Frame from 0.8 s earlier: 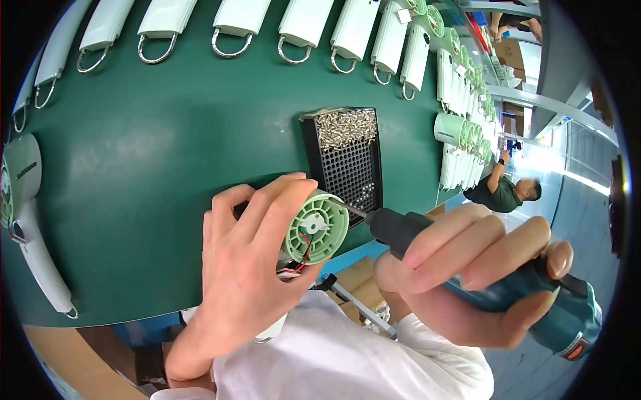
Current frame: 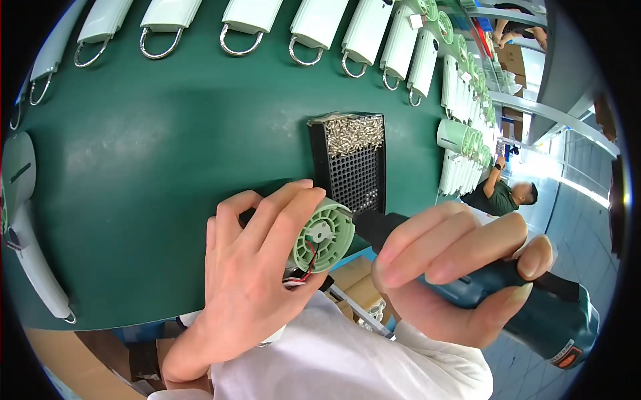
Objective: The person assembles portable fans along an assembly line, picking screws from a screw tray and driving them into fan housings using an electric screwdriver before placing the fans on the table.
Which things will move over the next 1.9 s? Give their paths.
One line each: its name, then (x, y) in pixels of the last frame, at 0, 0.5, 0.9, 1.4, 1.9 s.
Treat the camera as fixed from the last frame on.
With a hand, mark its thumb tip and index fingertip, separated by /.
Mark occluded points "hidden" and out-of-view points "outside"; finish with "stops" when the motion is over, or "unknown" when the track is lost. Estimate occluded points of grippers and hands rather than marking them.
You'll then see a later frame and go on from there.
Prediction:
teal electric screwdriver: (481, 280) (486, 301) (477, 276) (473, 278) (475, 324)
right hand: (521, 313)/(535, 248) (529, 338)/(551, 287) (495, 283)/(504, 249) (483, 281)/(491, 246) (519, 362)/(531, 326)

